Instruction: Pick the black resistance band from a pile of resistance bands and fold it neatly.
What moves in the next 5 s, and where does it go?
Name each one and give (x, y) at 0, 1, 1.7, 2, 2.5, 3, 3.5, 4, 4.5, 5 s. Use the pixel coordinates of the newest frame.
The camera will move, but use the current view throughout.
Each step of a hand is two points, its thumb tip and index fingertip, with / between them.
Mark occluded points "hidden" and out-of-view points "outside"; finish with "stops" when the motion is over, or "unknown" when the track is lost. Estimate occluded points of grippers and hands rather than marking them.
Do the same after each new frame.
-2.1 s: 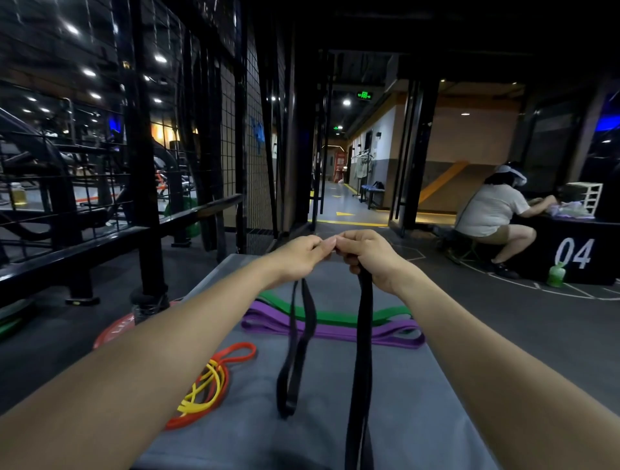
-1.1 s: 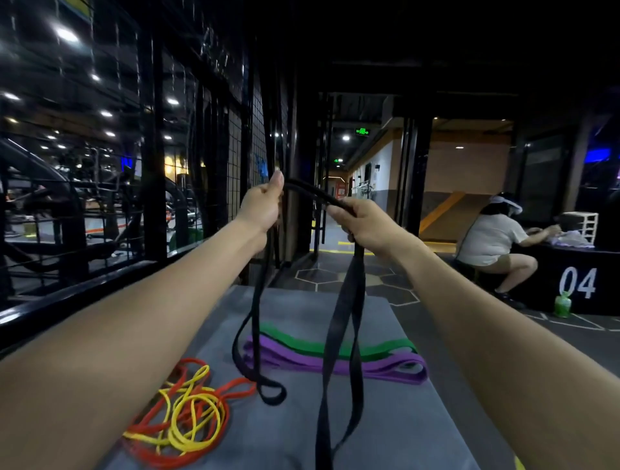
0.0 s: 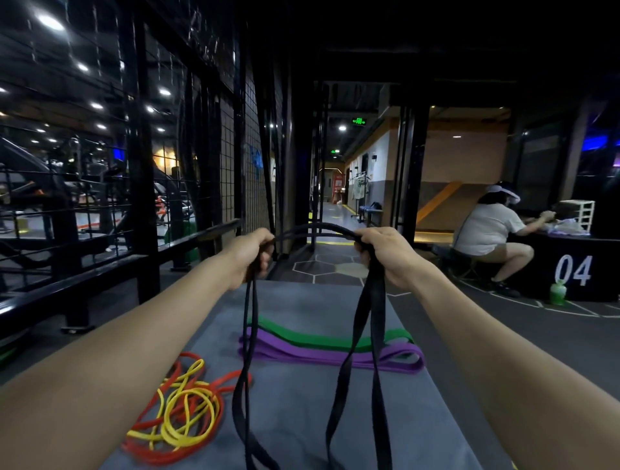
black resistance band: (368, 300) (297, 316) (277, 333) (256, 340) (277, 361) (255, 349) (276, 349) (329, 337) (303, 299) (331, 307)
left hand: (273, 237)/(273, 250) (290, 189)/(288, 203) (279, 215)/(280, 229) (238, 222)/(237, 238) (218, 262)/(214, 275) (229, 258)/(231, 272) (292, 227)/(288, 240) (313, 201)/(310, 219) (328, 211)/(325, 205) (307, 257)/(324, 234)
right hand: (362, 238)/(347, 244) (355, 275)/(347, 265) (367, 309)/(368, 314) (384, 367)/(384, 362) (393, 356)/(396, 354) (382, 387)/(391, 389) (325, 292)/(333, 289) (322, 220)/(321, 230) (338, 182)/(329, 196) (336, 193)/(328, 201)

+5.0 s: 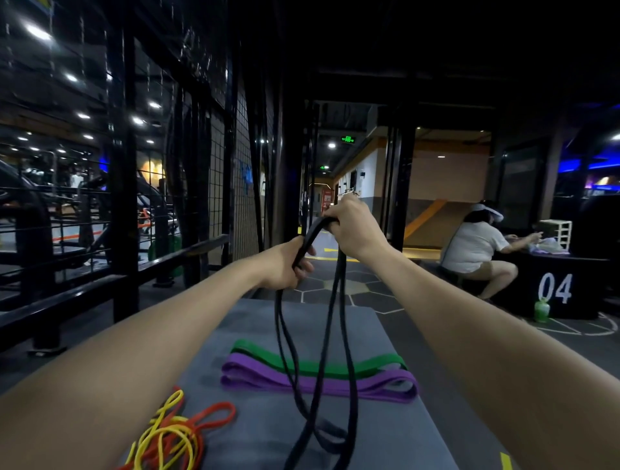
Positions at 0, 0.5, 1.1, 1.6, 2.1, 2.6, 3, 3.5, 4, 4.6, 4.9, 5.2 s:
black resistance band: (325, 339) (318, 342) (325, 343) (313, 329) (292, 338) (322, 404) (326, 406) (322, 402) (317, 406) stops
left hand: (300, 284)/(318, 259) (345, 286)/(343, 268) (347, 294)/(343, 293) (297, 353)/(296, 346) (249, 343)/(252, 345) (300, 408)/(300, 396) (314, 409)/(313, 396) (314, 406)/(314, 393) (277, 406)/(273, 393) (255, 392)/(257, 386) (251, 393)/(250, 389) (248, 405)/(235, 410)
right hand: (330, 217)/(322, 225) (338, 216)/(332, 228) (352, 214)/(345, 222) (413, 245)/(408, 250) (388, 341)/(392, 339) (423, 416)/(424, 417) (401, 397)/(410, 395) (333, 406)/(330, 395) (333, 406)/(331, 401) (331, 408)/(328, 405) stops

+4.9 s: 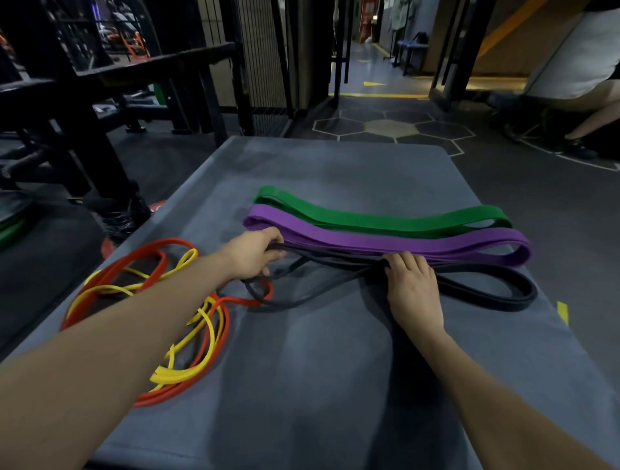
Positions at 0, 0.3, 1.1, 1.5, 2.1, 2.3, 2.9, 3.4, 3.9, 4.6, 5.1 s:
black resistance band: (378, 266) (376, 269) (388, 282) (369, 283) (361, 283) (370, 285) (349, 280) (350, 272) (387, 268) (382, 261) (385, 267)
red resistance band: (155, 286) (155, 286) (155, 286) (162, 325) stops
left hand: (284, 253)/(281, 248) (281, 267)/(265, 271) (255, 308)/(252, 270) (211, 268)/(218, 258) (218, 271)/(234, 254) (207, 280)/(240, 263) (228, 261)/(236, 248) (241, 255)/(251, 238) (284, 251)/(287, 245) (273, 252)/(278, 253) (280, 266)/(288, 253)
right hand: (392, 270)/(389, 264) (389, 272)/(387, 268) (333, 293)/(339, 264) (311, 279)/(314, 270) (296, 280)/(293, 258) (269, 293)/(273, 251) (280, 281)/(269, 273) (267, 289)/(270, 264) (334, 255)/(326, 246) (330, 255)/(322, 254) (324, 267)/(326, 255)

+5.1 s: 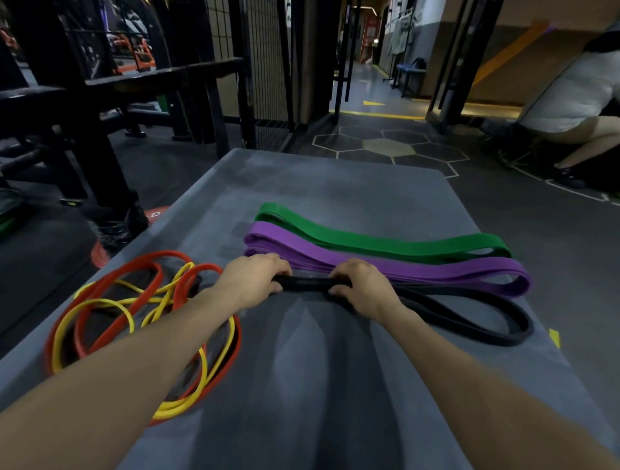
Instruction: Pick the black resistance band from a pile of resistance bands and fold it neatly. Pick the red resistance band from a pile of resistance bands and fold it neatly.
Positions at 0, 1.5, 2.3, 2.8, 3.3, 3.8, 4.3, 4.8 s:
red resistance band: (145, 310) (145, 310) (114, 339) (158, 322) (170, 313) (209, 322) (185, 337) (221, 339)
yellow resistance band: (150, 315) (150, 338) (87, 389) (111, 376) (96, 366) (97, 368) outside outside
left hand: (284, 283)/(293, 270) (114, 379)/(109, 359) (66, 348)/(74, 325) (153, 341)/(157, 338) (36, 331)/(50, 326) (41, 359)/(62, 317) (230, 390)/(209, 311) (264, 411)/(256, 370)
right hand: (328, 287)/(330, 274) (157, 399)/(155, 376) (73, 381)/(95, 368) (155, 303)/(138, 321) (261, 248)/(243, 277) (294, 254)/(279, 293) (205, 282)/(190, 317) (270, 258)/(251, 294)

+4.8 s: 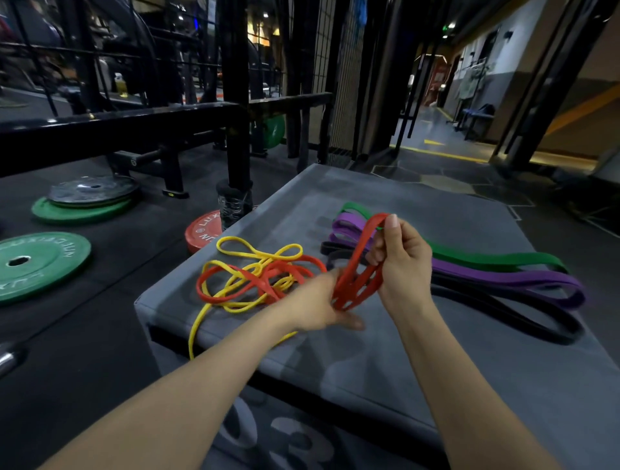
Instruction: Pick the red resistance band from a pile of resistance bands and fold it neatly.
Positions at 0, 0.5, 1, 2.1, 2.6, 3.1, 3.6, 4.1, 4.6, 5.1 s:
red resistance band: (334, 276) (340, 277) (355, 281) (360, 257) (409, 258) (379, 292) (431, 322) (389, 293) (398, 294) (391, 300)
yellow resistance band: (244, 276) (244, 276) (244, 276) (244, 276) (244, 272) (247, 271) (250, 275) (264, 285) (249, 276) (249, 276)
left hand: (364, 325)/(364, 293) (345, 284)/(333, 287) (339, 314)/(359, 265) (354, 280)/(330, 234) (328, 276)/(312, 275) (336, 274)/(321, 276) (343, 303)/(335, 287) (283, 265)/(281, 267) (343, 308)/(348, 290) (318, 269)/(314, 270)
right hand: (389, 217)/(376, 235) (426, 259)/(423, 271) (362, 280)/(359, 263) (389, 254)/(400, 255) (437, 259)/(433, 269) (417, 318)/(414, 295) (336, 289)/(346, 293) (403, 231)/(394, 240) (408, 237)/(401, 239) (371, 282)/(382, 254)

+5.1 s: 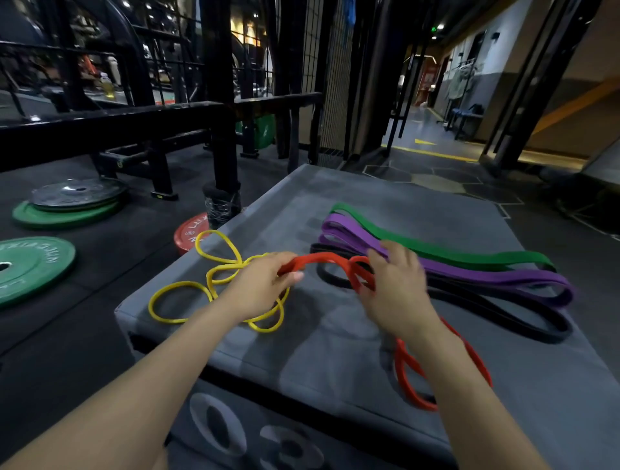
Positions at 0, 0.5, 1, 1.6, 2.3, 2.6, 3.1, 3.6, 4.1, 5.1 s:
red resistance band: (378, 300) (415, 325) (401, 318) (387, 314) (387, 316) (410, 319) (398, 334) (392, 328) (384, 330) (371, 312)
yellow resistance band: (225, 281) (259, 280) (260, 274) (255, 272) (246, 263) (242, 273) (239, 263) (246, 269) (239, 288) (231, 217)
left hand: (302, 271)/(298, 272) (285, 285)/(273, 245) (296, 288)/(278, 260) (263, 258)/(257, 267) (223, 232)/(210, 246) (239, 235)/(235, 247) (247, 231)/(237, 243) (241, 237)/(227, 253) (222, 236)/(225, 257) (212, 116)/(227, 132)
right hand: (356, 283)/(367, 254) (327, 250)/(334, 256) (330, 240)/(327, 243) (369, 240)/(360, 229) (386, 244)/(388, 240) (330, 263)/(332, 261) (251, 312)/(257, 280) (295, 253)/(295, 247) (280, 263)/(277, 266) (332, 237)/(333, 249)

